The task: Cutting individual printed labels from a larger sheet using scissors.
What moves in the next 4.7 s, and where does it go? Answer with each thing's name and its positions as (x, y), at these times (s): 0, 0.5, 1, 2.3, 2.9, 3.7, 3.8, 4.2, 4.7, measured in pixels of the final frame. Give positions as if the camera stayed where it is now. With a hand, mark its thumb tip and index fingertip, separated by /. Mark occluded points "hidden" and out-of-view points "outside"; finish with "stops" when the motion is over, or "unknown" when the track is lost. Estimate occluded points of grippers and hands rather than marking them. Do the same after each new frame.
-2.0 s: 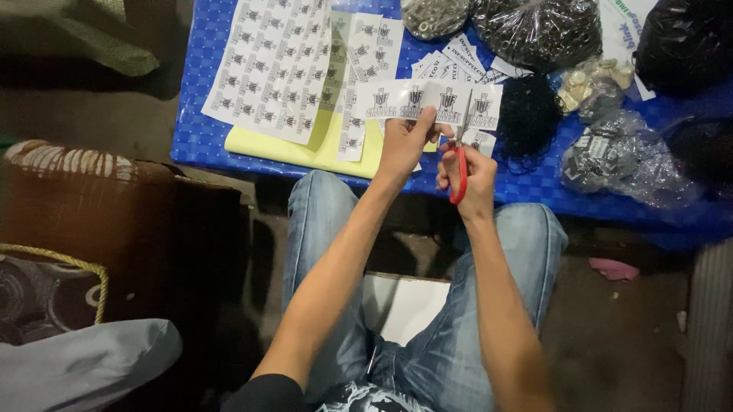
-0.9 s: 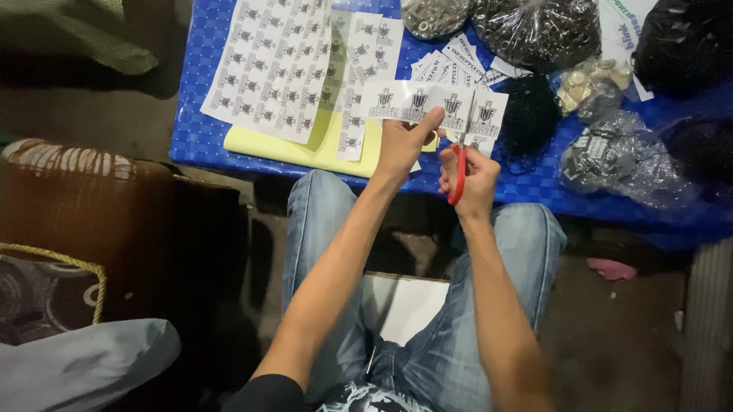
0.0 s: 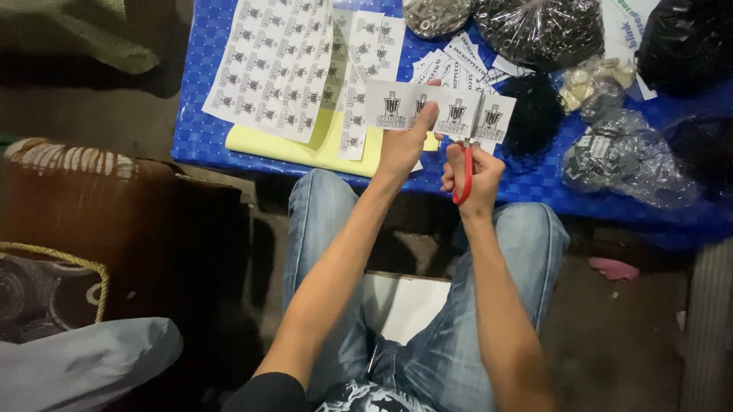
red-handled scissors: (467, 156) (465, 156) (470, 154) (509, 143) (460, 160) stops
left hand: (435, 101)/(434, 76) (429, 105)/(430, 83) (439, 107)/(441, 93) (423, 94)/(439, 118) (457, 109)/(454, 117) (456, 122)/(454, 143) (455, 124)/(456, 144) (454, 122)/(451, 140) (451, 122)/(443, 144)
right hand: (446, 139)/(445, 166) (443, 139)/(445, 170) (452, 133)/(448, 169) (494, 129)/(500, 129) (428, 145)/(437, 148) (439, 149)/(438, 172) (439, 148)/(436, 169) (443, 148)/(442, 177) (436, 150)/(444, 184)

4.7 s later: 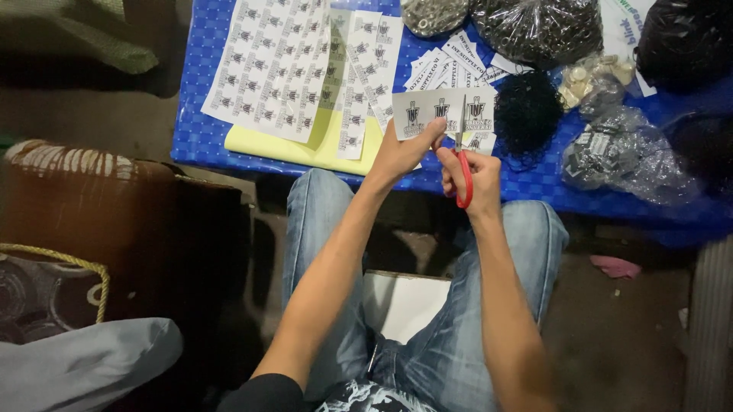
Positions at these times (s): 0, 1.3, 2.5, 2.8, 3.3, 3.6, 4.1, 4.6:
red-handled scissors: (462, 160) (465, 158) (499, 144) (482, 146) (455, 157) stops
short strip of printed labels: (443, 113) (450, 121) (464, 127) (449, 105) stops
left hand: (449, 120)/(441, 141) (450, 114)/(438, 136) (458, 124)/(450, 138) (428, 112)/(429, 134) (428, 110)/(426, 132) (434, 114)/(433, 136) stops
right hand: (435, 148)/(443, 182) (442, 140)/(448, 176) (472, 138)/(468, 155) (456, 135)/(460, 137) (424, 149)/(428, 154) (429, 150)/(433, 162) (433, 148)/(439, 177) (432, 147)/(443, 181)

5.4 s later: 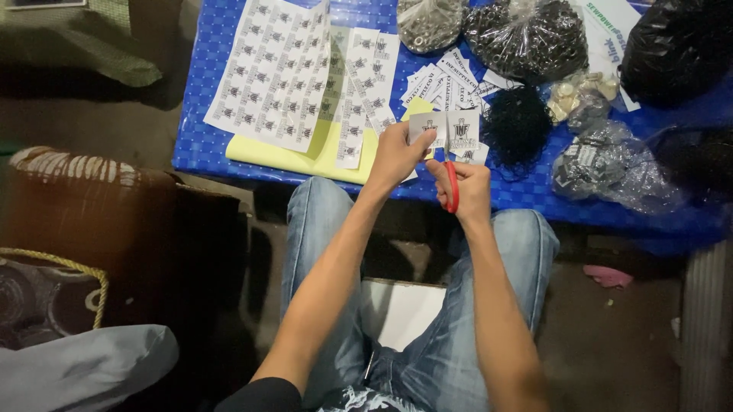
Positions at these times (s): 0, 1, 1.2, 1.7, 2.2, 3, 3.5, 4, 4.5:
red-handled scissors: (449, 171) (455, 165) (474, 151) (494, 152) (474, 154) (488, 143) (478, 135) (511, 126) (468, 162)
short strip of printed labels: (429, 129) (430, 135) (443, 149) (455, 149) (455, 149) hidden hidden hidden hidden
long strip of printed labels: (378, 112) (378, 112) (378, 112) (378, 112) (388, 120) (395, 135) (370, 137) (403, 109) (387, 110)
left hand: (433, 133)/(428, 146) (437, 140)/(428, 135) (438, 143)/(437, 152) (410, 158)/(390, 154) (421, 149)/(412, 155) (433, 142)/(430, 151) (421, 144)/(415, 163) (451, 131)/(447, 142) (421, 115)/(420, 128)
right hand: (427, 161)/(439, 187) (435, 152)/(442, 176) (447, 153)/(458, 146) (472, 145)/(491, 143) (448, 149)/(464, 143) (459, 147)/(472, 131) (454, 137)/(466, 121) (479, 130)/(494, 111) (445, 148)/(451, 140)

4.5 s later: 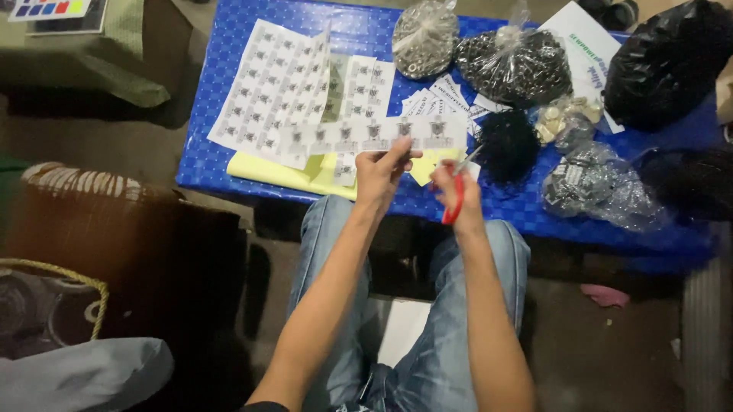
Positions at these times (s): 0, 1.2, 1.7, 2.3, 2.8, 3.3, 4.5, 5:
red-handled scissors: (457, 183) (439, 186) (437, 184) (448, 179) (473, 162) (439, 193) (436, 189) (432, 187)
long strip of printed labels: (373, 134) (391, 143) (394, 143) (405, 147) (397, 147) (373, 144) (384, 150) (383, 150)
left hand: (410, 138)/(410, 151) (426, 151)/(424, 161) (424, 150)/(421, 168) (436, 159)/(429, 172) (449, 153)/(437, 172) (406, 142)/(408, 157) (425, 150)/(426, 166) (422, 152)/(425, 170)
right hand: (435, 170)/(441, 163) (416, 175)/(419, 203) (415, 175)/(422, 200) (426, 165)/(428, 199) (445, 165)/(456, 157) (424, 182)/(417, 176) (414, 176)/(415, 202) (410, 174)/(416, 206)

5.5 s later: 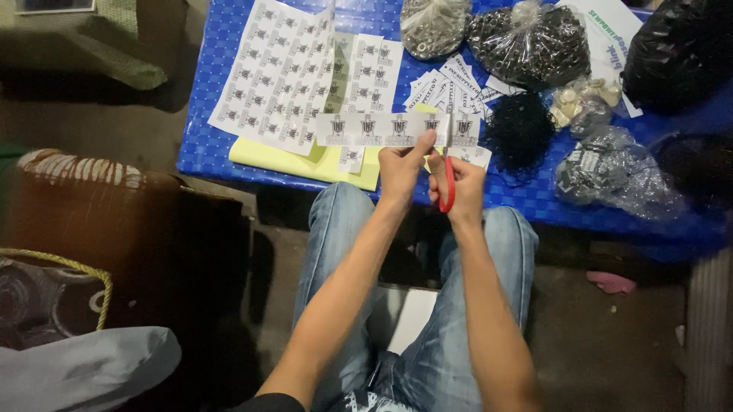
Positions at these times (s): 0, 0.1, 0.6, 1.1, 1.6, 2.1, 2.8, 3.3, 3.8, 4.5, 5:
red-handled scissors: (447, 165) (449, 165) (468, 157) (500, 151) (433, 174) (442, 167) (444, 164) (442, 164) (447, 164) (496, 148) (501, 149)
long strip of printed labels: (397, 129) (399, 129) (399, 130) (410, 122) (409, 124) (406, 125) (407, 128) (406, 126) (411, 129) (434, 123) (413, 114)
left hand: (437, 132)/(436, 151) (439, 134)/(438, 153) (449, 130)/(440, 148) (435, 130)/(434, 151) (432, 135)/(426, 149) (433, 132)/(433, 151) (439, 134)/(433, 142) (432, 133)/(426, 138) (440, 132)/(434, 139) (435, 132)/(431, 148) (419, 130)/(423, 133)
right hand: (426, 151)/(431, 185) (428, 150)/(433, 185) (439, 142)/(443, 166) (475, 139)/(483, 138) (412, 165)/(417, 170) (421, 155)/(420, 171) (427, 154)/(423, 176) (421, 156)/(426, 176) (427, 153)/(435, 179) (464, 152)/(479, 139) (470, 152)/(487, 131)

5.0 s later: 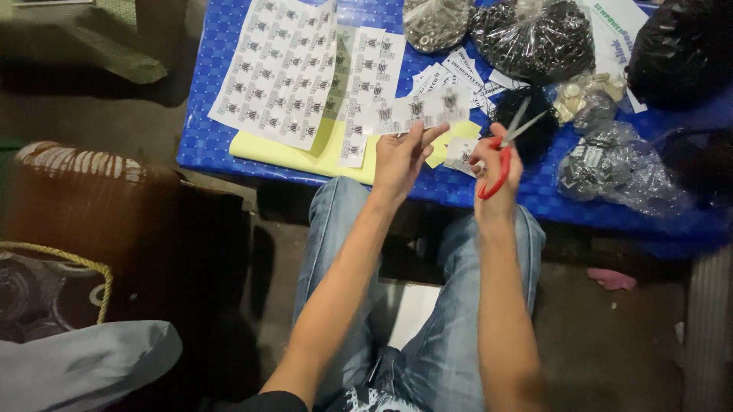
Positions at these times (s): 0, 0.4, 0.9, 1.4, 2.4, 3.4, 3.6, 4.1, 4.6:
red-handled scissors: (505, 148) (467, 145) (441, 169) (449, 165) (446, 163) (481, 153) (493, 147) (450, 169) (447, 169)
long strip of printed labels: (416, 111) (410, 117) (421, 117) (431, 120) (430, 120) (427, 132) (439, 139) (426, 116) (438, 125)
left hand: (422, 128)/(426, 130) (425, 110)/(428, 123) (434, 125)/(432, 137) (444, 131)/(439, 141) (438, 137)/(435, 142) (459, 136)/(445, 151) (455, 146)/(451, 156) (424, 119)/(422, 133) (442, 127)/(438, 140)
right hand: (473, 150)/(491, 129) (447, 157)/(459, 129) (421, 165)/(420, 159) (429, 158)/(422, 166) (425, 155)/(429, 181) (461, 135)/(461, 156) (463, 153)/(476, 141) (432, 157)/(432, 156) (426, 159)/(422, 167)

